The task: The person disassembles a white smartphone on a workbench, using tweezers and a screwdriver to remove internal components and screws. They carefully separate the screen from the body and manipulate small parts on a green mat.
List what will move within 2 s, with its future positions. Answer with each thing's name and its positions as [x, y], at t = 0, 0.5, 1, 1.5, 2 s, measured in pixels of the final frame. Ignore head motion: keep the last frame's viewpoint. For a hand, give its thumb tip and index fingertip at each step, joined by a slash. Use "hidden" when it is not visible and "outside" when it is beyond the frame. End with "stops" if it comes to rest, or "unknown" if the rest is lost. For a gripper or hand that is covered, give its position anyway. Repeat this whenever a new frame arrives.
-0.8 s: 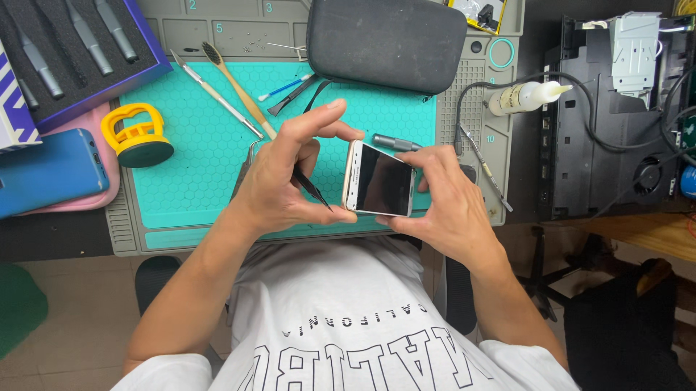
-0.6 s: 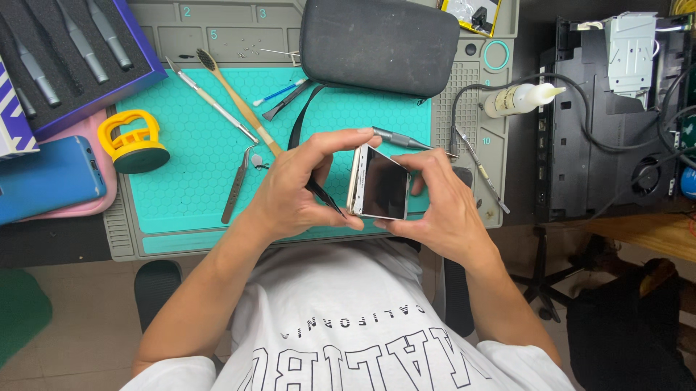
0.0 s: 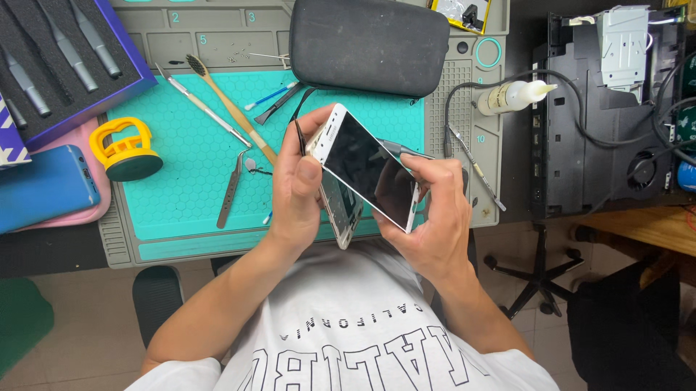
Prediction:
white smartphone screen panel: [368, 168] [379, 183] [363, 125] [364, 111] [357, 113]
smartphone body with battery: [338, 199] [329, 201] [329, 177] [333, 164] [346, 162]
black tweezers: [300, 139] [300, 166] [300, 187] [294, 179] [290, 131]
left hand: [306, 161]/[330, 109] [293, 151]/[349, 150] [289, 127]/[331, 142] [294, 126]/[321, 121] [314, 134]/[323, 106]
right hand: [371, 210]/[405, 157] [371, 190]/[398, 183] [360, 128]/[387, 106] [356, 107]/[383, 77] [353, 109]/[374, 80]

